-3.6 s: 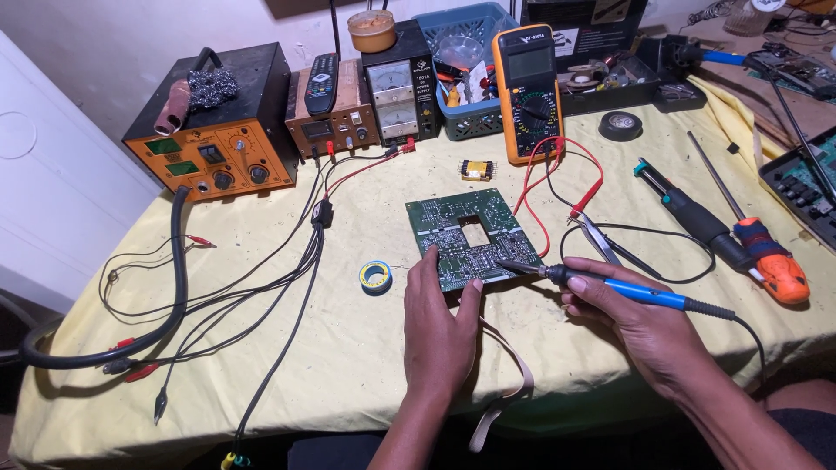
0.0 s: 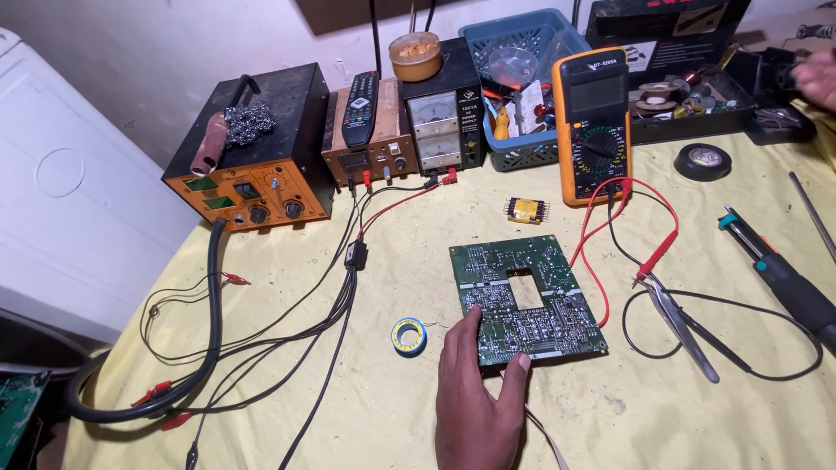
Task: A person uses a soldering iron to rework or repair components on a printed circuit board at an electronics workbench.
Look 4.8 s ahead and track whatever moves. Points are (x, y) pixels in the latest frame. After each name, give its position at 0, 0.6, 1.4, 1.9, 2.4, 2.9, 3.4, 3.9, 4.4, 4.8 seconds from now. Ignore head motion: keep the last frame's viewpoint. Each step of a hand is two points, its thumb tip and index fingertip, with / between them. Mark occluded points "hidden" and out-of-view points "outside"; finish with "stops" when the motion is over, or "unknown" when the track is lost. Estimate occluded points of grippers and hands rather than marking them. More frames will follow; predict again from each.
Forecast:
blue soldering iron with yellow dial: hidden (811, 95) outside (714, 405) (676, 419) (688, 419) (691, 413) (676, 408) (662, 407) (658, 403)
green circuit board with rectangular cutout: (526, 299) (516, 311) (494, 318) (482, 321) stops
left hand: (519, 354)/(478, 306) (508, 363)/(469, 317) (486, 370)/(449, 322) (474, 375)/(432, 317) stops
right hand: (823, 42)/(792, 64) (806, 108)/(799, 95) outside/(828, 210) (628, 337)/(630, 334) (599, 353)/(605, 348) (605, 351)/(607, 345) (609, 348)/(611, 337) (599, 347)/(602, 342) (589, 350)/(592, 346) (586, 350)/(590, 348)

